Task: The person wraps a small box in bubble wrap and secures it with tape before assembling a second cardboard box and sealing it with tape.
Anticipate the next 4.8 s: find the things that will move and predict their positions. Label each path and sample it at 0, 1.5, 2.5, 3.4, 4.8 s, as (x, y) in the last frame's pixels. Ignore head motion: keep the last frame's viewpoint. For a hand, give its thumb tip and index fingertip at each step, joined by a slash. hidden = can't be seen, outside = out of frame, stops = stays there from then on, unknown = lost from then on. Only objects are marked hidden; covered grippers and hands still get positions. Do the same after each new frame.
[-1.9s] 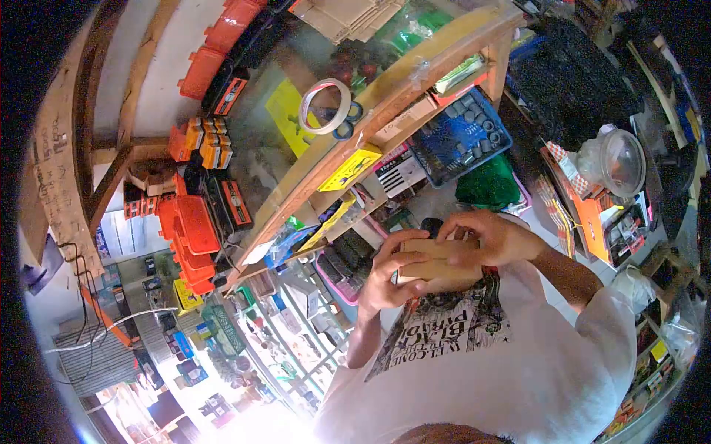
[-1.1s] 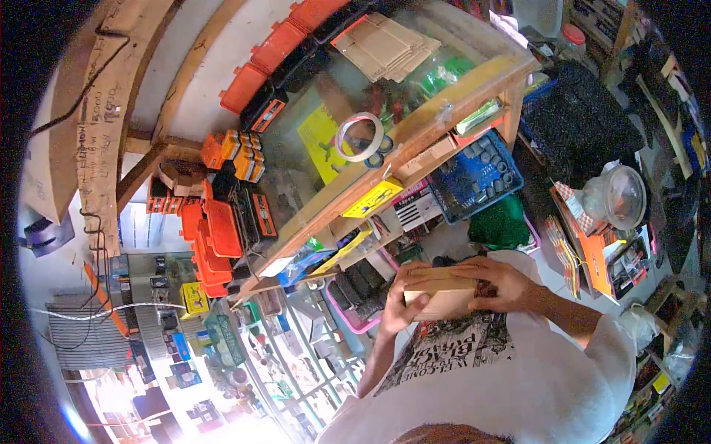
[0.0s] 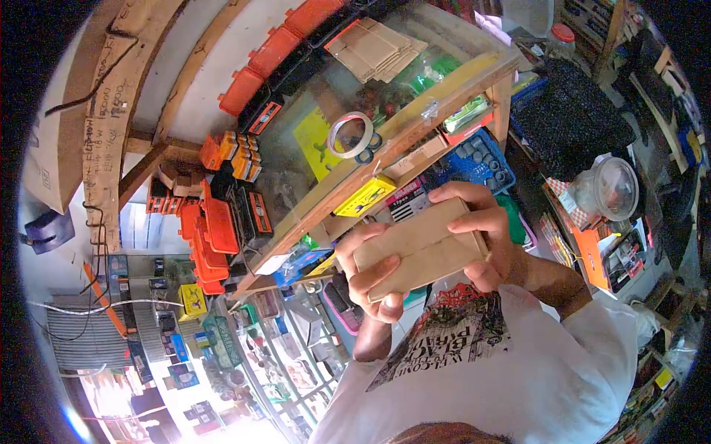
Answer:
small brown cardboard box: (420, 249) (417, 245) (259, 178) stops
roll of clear tape: (350, 134) (350, 134) (327, 149) (324, 196) (359, 191)
left hand: (392, 302)/(390, 260) (389, 288)/(382, 250) (267, 200)/(238, 193) (361, 262)/(319, 236) (352, 272)/(341, 258)
right hand: (464, 277)/(451, 223) (453, 255)/(425, 217) (341, 174)/(340, 162) (358, 248)/(344, 231) (365, 255)/(352, 246)

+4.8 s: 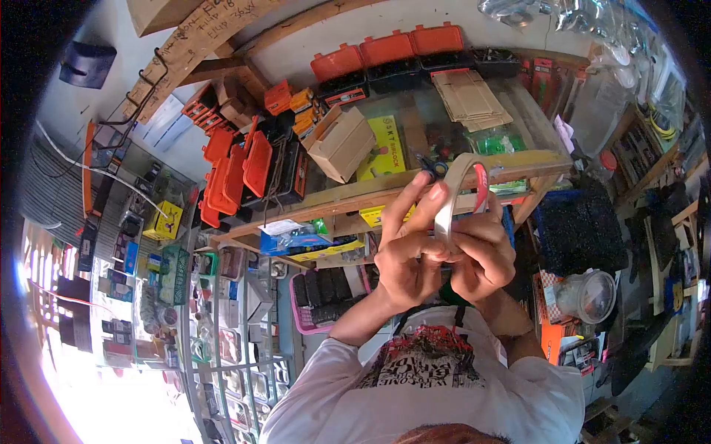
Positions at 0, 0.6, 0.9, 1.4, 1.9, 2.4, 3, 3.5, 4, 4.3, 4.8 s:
roll of clear tape: (462, 198) (460, 194) (454, 190) (449, 182) (437, 179) (435, 186) (429, 178) (423, 174) (406, 179) (404, 186) (405, 272)
left hand: (453, 249)/(435, 238) (451, 239)/(435, 238) (449, 229)/(434, 230) (437, 228)/(426, 228) (434, 228)/(417, 225) (428, 227)/(407, 223) (422, 221)/(408, 201) (404, 203)/(393, 198) (384, 185)/(377, 172) (388, 194)/(383, 181) (391, 262)/(393, 249)
right hand: (445, 246)/(448, 232) (441, 246)/(443, 235) (436, 237)/(439, 226) (431, 238)/(430, 223) (417, 240)/(422, 221) (418, 245)/(422, 227) (411, 243)/(417, 218) (412, 232)/(416, 213) (400, 216)/(405, 200) (401, 222)/(406, 206) (406, 309)/(401, 302)

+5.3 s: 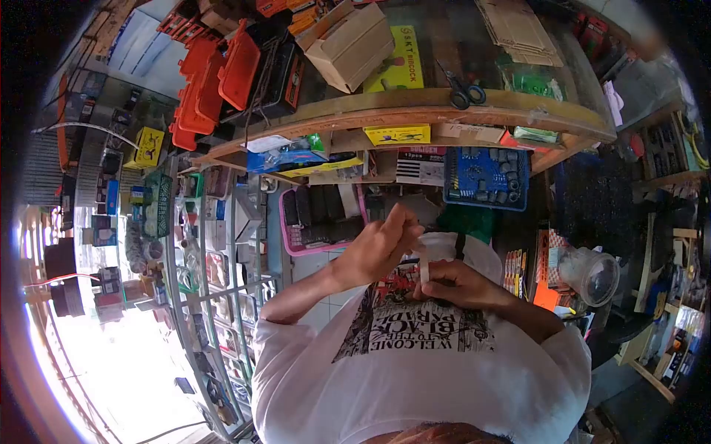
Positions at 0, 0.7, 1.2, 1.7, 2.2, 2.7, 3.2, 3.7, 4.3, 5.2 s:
roll of clear tape: (424, 270) (428, 274) (425, 270) (422, 264) (426, 270) (431, 267) (438, 261) (431, 259) (462, 69) (439, 64)
dark-handled scissors: (461, 89) (458, 85) (463, 83) (479, 231) (468, 258) (469, 248) (498, 104) (457, 67) stops
strip of clear tape: hidden hidden hidden hidden hidden (435, 237) (437, 228) (414, 233) (401, 114) (352, 117)
left hand: (413, 234)/(410, 225) (431, 217)/(425, 221) (433, 234)/(422, 220) (434, 225)/(423, 218) (441, 228)/(428, 221) (437, 251)/(427, 217) (441, 242)/(429, 221) (425, 249)/(408, 236) (431, 122)/(401, 111) (362, 143)/(349, 118)
right hand: (422, 292)/(417, 292) (460, 88)/(466, 70) (483, 90)/(479, 66) (510, 248)/(484, 221) (493, 270)/(475, 253) (496, 261)/(478, 243) (518, 123)/(521, 104) (459, 123)/(477, 120) (478, 110)/(466, 94) (440, 87)/(424, 54)

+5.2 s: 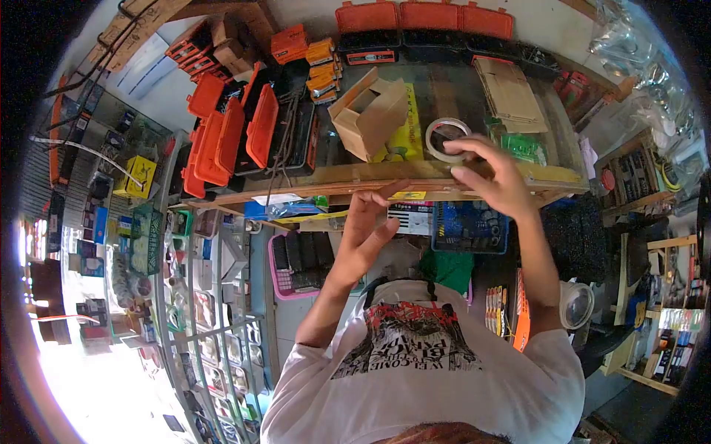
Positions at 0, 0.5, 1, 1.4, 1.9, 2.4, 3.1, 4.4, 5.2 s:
small brown cardboard box: (370, 114) (370, 114) (370, 114) (381, 101) (374, 139) (384, 165) (379, 169) (394, 175) (399, 169)
strip of clear tape: (389, 200) (389, 195) (428, 197) (433, 203) (420, 195) (409, 168) (391, 155) (405, 164) (411, 155)
left hand: (397, 223)/(386, 200) (369, 214)/(373, 194) (391, 174)/(362, 130) (391, 115)/(375, 77) (369, 152)/(381, 126) (382, 185)/(379, 156) (380, 193)/(378, 161) (388, 199)/(393, 167) (392, 194)/(395, 168)
right hand: (458, 173)/(448, 144) (405, 195)/(407, 154) (442, 200)/(456, 191) (452, 210)/(459, 201) (442, 199)/(447, 188) (457, 183)/(452, 161) (398, 153)/(424, 125) (415, 152)/(435, 118) (441, 145)/(459, 119)

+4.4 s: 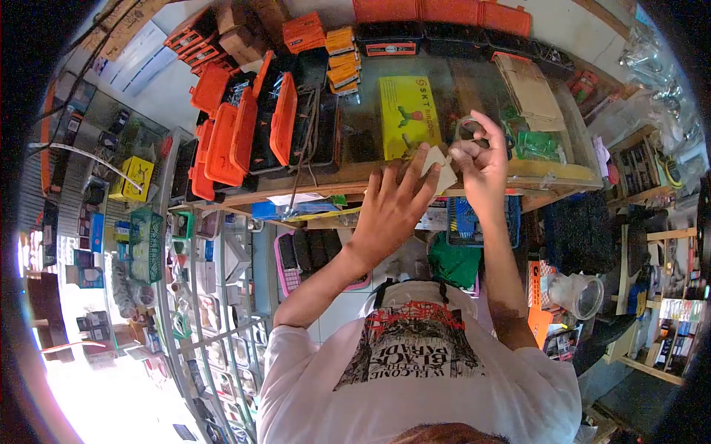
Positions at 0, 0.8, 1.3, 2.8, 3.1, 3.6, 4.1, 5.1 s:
small brown cardboard box: (429, 173) (437, 166) (443, 164) (443, 163) (436, 163) stops
left hand: (423, 198)/(433, 165) (428, 193)/(434, 166) (429, 192)/(438, 163) (433, 189)/(433, 154) (435, 192)/(434, 140) (430, 190)/(435, 147) stops
right hand: (453, 150)/(473, 115) (478, 143)/(498, 118) (558, 168)/(575, 158) (511, 152)/(485, 137) (504, 158)/(477, 142) (502, 157)/(475, 144) (481, 154)/(472, 143) (456, 155)/(465, 141)

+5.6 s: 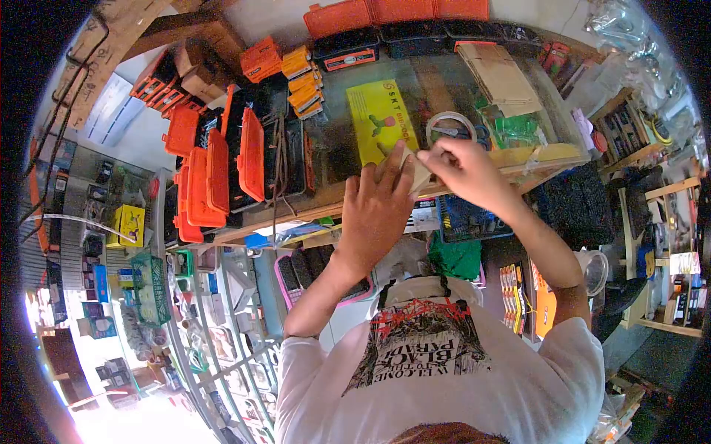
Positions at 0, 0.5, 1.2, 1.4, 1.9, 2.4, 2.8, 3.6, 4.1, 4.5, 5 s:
small brown cardboard box: (409, 173) (409, 175) (410, 174) (409, 174) (409, 177) (407, 173) (410, 173) (413, 177) (411, 179) (395, 195) (430, 210)
left hand: (407, 197)/(406, 162) (407, 198)/(402, 160) (409, 196)/(402, 156) (408, 196)/(405, 161) (407, 197)/(399, 166) (405, 195)/(411, 163) (408, 196)/(410, 165) (408, 195)/(409, 167) (410, 198)/(409, 158) (389, 185)/(384, 146) (385, 196)/(382, 170)
right hand: (424, 160)/(434, 159) (412, 158)/(419, 158) (412, 154)/(416, 159) (422, 148)/(419, 153) (411, 158)/(421, 160) (434, 148)/(426, 153) (438, 162)/(419, 165) (424, 185)/(418, 167) (417, 190)/(416, 163) (392, 251)/(420, 179) (452, 241)/(454, 186)

